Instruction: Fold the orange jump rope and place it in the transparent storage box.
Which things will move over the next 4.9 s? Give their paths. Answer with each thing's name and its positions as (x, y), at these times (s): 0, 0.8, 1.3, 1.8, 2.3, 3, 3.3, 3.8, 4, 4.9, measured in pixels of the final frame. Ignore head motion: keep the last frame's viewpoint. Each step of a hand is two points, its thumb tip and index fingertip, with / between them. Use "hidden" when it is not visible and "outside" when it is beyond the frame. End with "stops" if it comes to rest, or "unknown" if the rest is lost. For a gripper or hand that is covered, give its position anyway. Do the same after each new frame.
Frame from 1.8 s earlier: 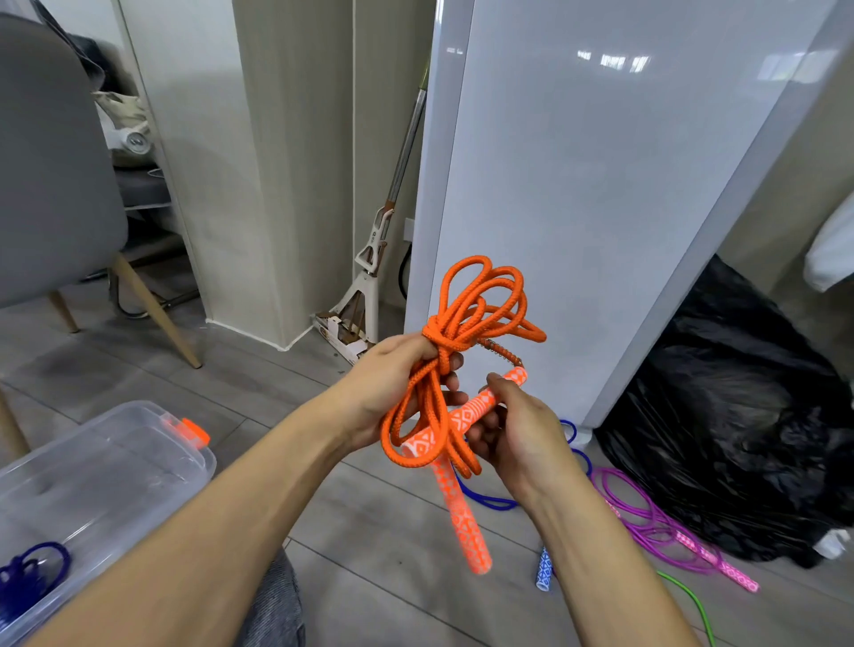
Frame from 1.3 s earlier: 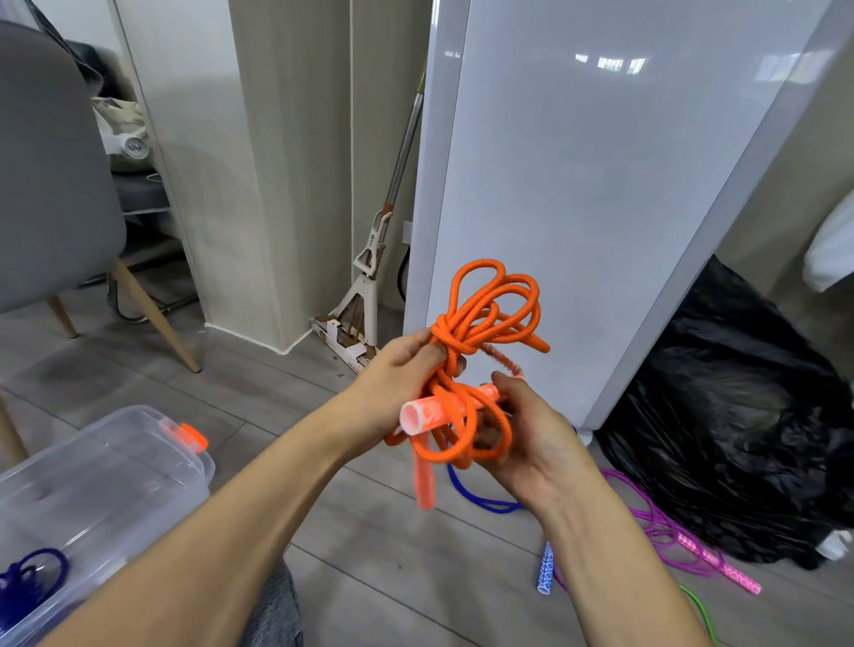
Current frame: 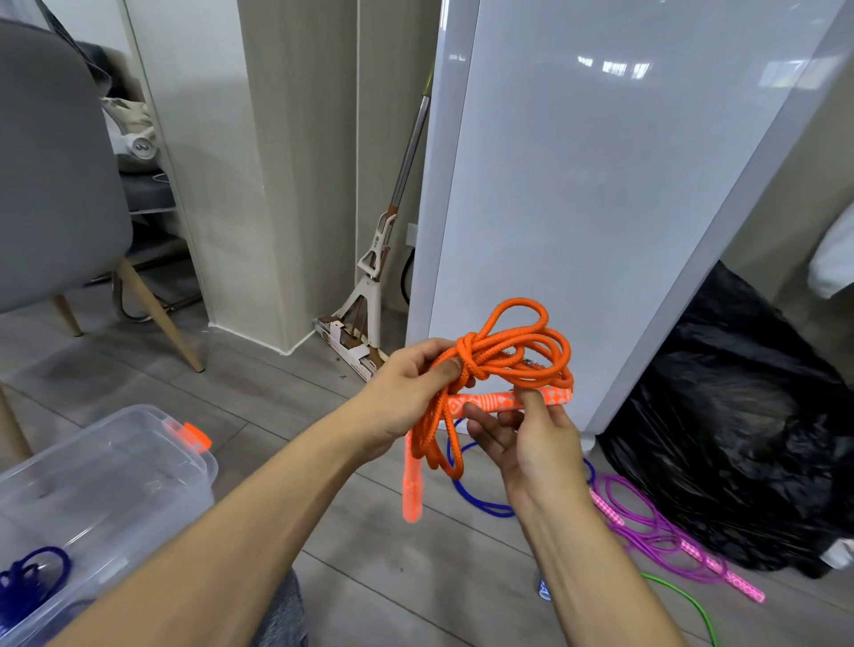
orange jump rope: (470, 371) (484, 376) (485, 402) (457, 390) (399, 363) (399, 367) (351, 364) (342, 403) (341, 412) (452, 425)
left hand: (455, 359)/(475, 361) (447, 409)/(481, 368) (475, 442)/(491, 435) (472, 376)/(480, 386) (408, 340)/(411, 343) (407, 329)/(422, 332) (358, 317)/(351, 331) (322, 370)/(319, 373) (320, 371)/(318, 377) (454, 435)/(458, 406)
right hand: (514, 386)/(506, 390) (543, 375)/(537, 381) (515, 375)/(502, 385) (458, 400)/(475, 384) (387, 447)/(399, 452) (399, 446)/(398, 429) (419, 469)/(432, 454) (489, 497)/(485, 475) (487, 506)/(482, 483) (490, 458)/(483, 441)

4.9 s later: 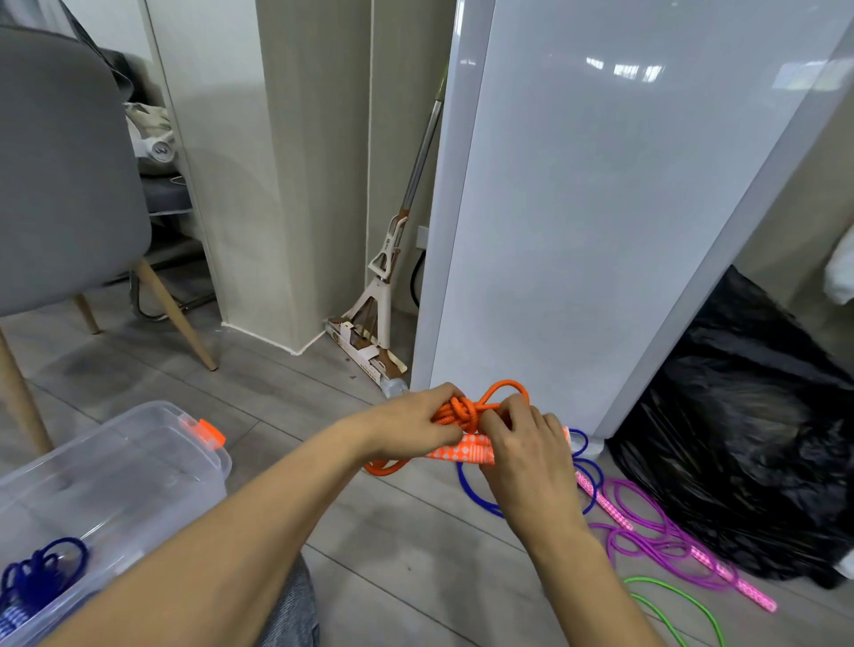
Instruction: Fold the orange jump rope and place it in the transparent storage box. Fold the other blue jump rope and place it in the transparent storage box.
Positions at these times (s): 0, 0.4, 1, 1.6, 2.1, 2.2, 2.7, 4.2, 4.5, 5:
orange jump rope: (463, 424) (428, 407) (231, 437) (101, 457) (103, 529) (101, 530) (91, 546) (146, 511) hidden hidden
left hand: (465, 434)/(469, 406) (419, 447)/(435, 394) (239, 468)/(248, 425) (101, 476)/(109, 457) (100, 572)/(146, 536) (105, 581)/(153, 541) (89, 602)/(120, 574) (427, 427)/(439, 396) (473, 443)/(485, 423) (503, 508)/(516, 499)
right hand: (500, 458)/(494, 441) (454, 446)/(458, 395) (278, 461)/(268, 425) (144, 487)/(131, 448) (134, 504)/(147, 498) (148, 499)/(164, 496) (164, 494)/(175, 492) (478, 427)/(472, 391) (541, 460)/(541, 430) (549, 548)/(551, 529)

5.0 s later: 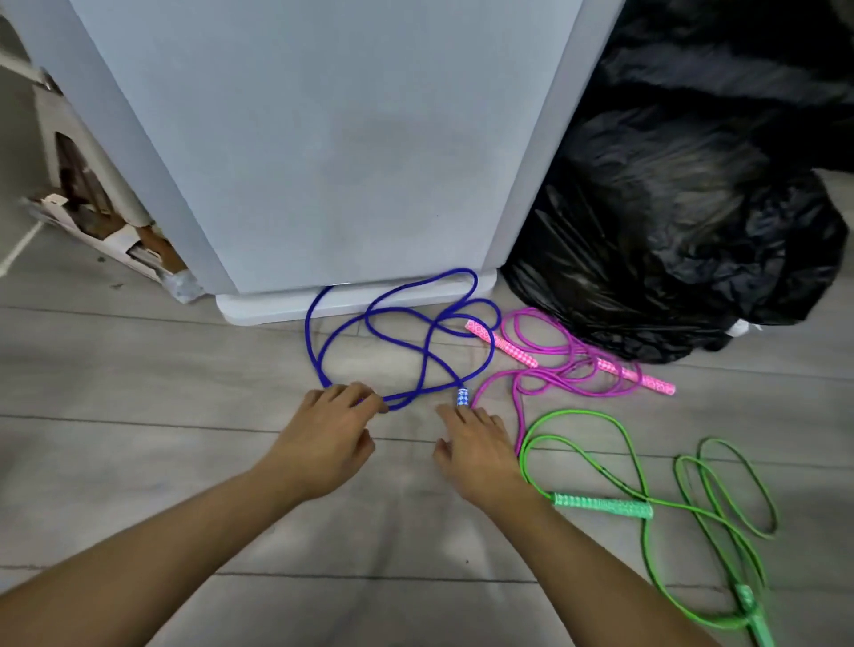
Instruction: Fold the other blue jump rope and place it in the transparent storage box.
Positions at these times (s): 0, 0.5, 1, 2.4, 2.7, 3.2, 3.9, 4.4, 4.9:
blue jump rope: (407, 340) (407, 342) (404, 358) (374, 345) (327, 380) (327, 503) outside outside outside
left hand: (361, 440)/(381, 415) (353, 469)/(370, 452) (338, 464)/(354, 441) (297, 418)/(337, 379) (286, 428)/(318, 391) (264, 462)/(304, 422) (164, 360)/(169, 404) unknown
right hand: (442, 451)/(442, 421) (443, 464)/(440, 443) (412, 526)/(410, 519) (409, 371)/(404, 361) unknown

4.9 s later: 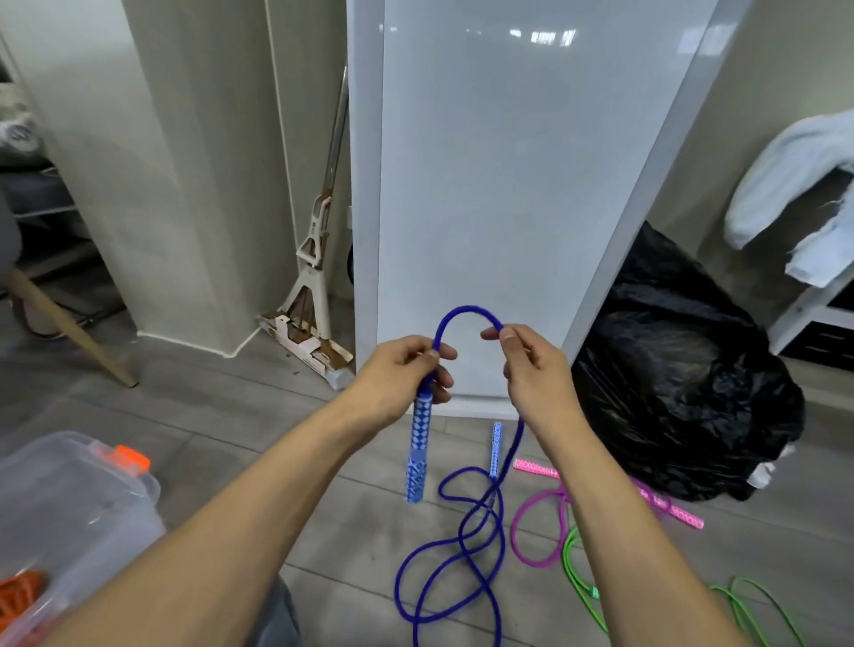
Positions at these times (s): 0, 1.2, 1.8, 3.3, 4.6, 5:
blue jump rope: (467, 500) (461, 455) (442, 444) (433, 415) (425, 388) (389, 367)
left hand: (427, 353)/(451, 359) (432, 353)/(451, 357) (378, 340)/(393, 338) (430, 347)/(439, 365) (422, 346)/(438, 353) (359, 328)/(369, 325)
right hand: (509, 334)/(481, 337) (452, 355)/(453, 358) (435, 388)/(427, 392) (466, 353)/(471, 371) (446, 367)/(447, 365) (461, 407)/(465, 436)

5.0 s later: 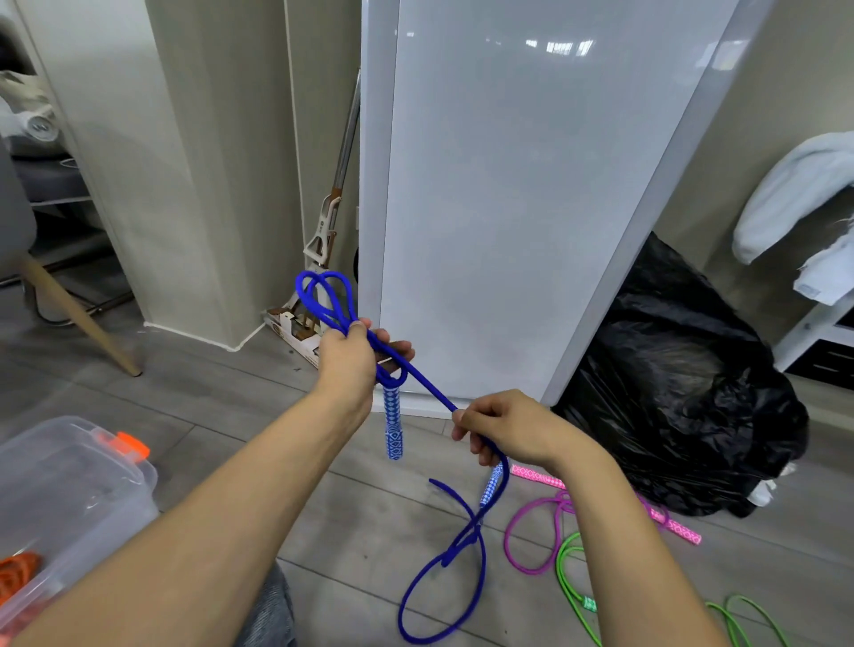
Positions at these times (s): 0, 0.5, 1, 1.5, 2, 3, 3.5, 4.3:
blue jump rope: (387, 367) (391, 383) (448, 384) (421, 357) (376, 347) (423, 377) (372, 369) (440, 378)
left hand: (359, 327)/(369, 325) (378, 318)/(388, 322) (450, 358)/(455, 357) (418, 333)/(423, 342) (376, 333)/(380, 338) (426, 357)/(437, 366) (358, 334)/(366, 338) (445, 359)/(450, 353)
right hand: (457, 411)/(460, 440) (484, 400)/(498, 416) (471, 363)/(464, 372) (471, 361)/(472, 382) (529, 355)/(511, 364) (450, 375)/(426, 361) (445, 405)/(430, 412) (475, 368)/(461, 379)

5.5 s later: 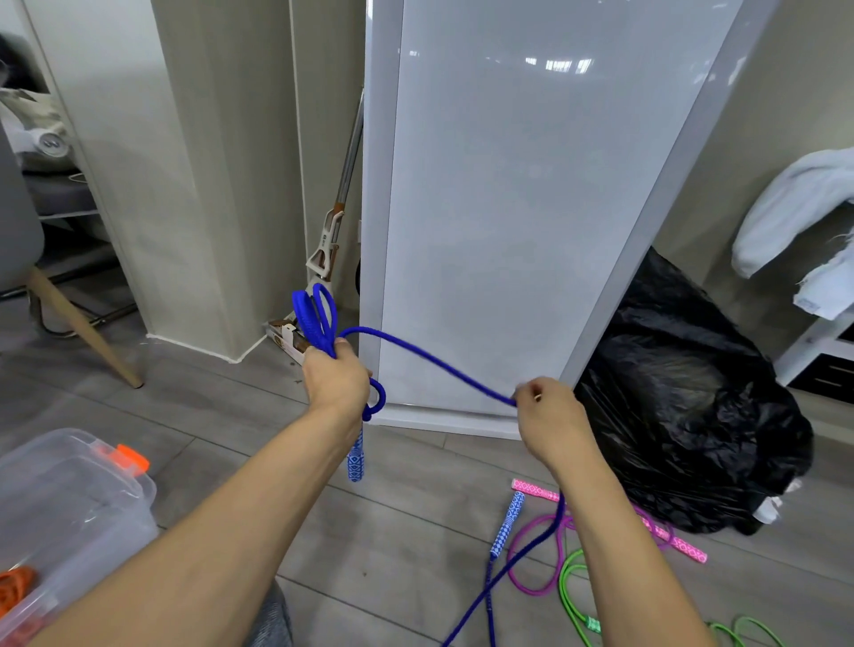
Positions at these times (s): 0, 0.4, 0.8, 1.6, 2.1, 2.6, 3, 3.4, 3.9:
blue jump rope: (347, 360) (406, 374) (429, 381) (357, 369) (403, 369) (444, 396) (421, 378) (344, 368) (418, 396)
left hand: (338, 344)/(344, 349) (409, 362)/(415, 361) (436, 371)/(445, 376) (350, 344)/(352, 343) (412, 358)/(416, 355) (457, 401)/(462, 390) (436, 376)/(436, 367) (345, 357)/(351, 361) (432, 380)/(431, 380)
right hand: (526, 388)/(516, 406) (495, 365)/(482, 353) (460, 368)/(455, 374) (450, 436)/(435, 452) (479, 389)/(463, 396) (465, 386)/(472, 384) (472, 383)/(468, 383) (497, 418)/(481, 415) (484, 373)/(460, 363)

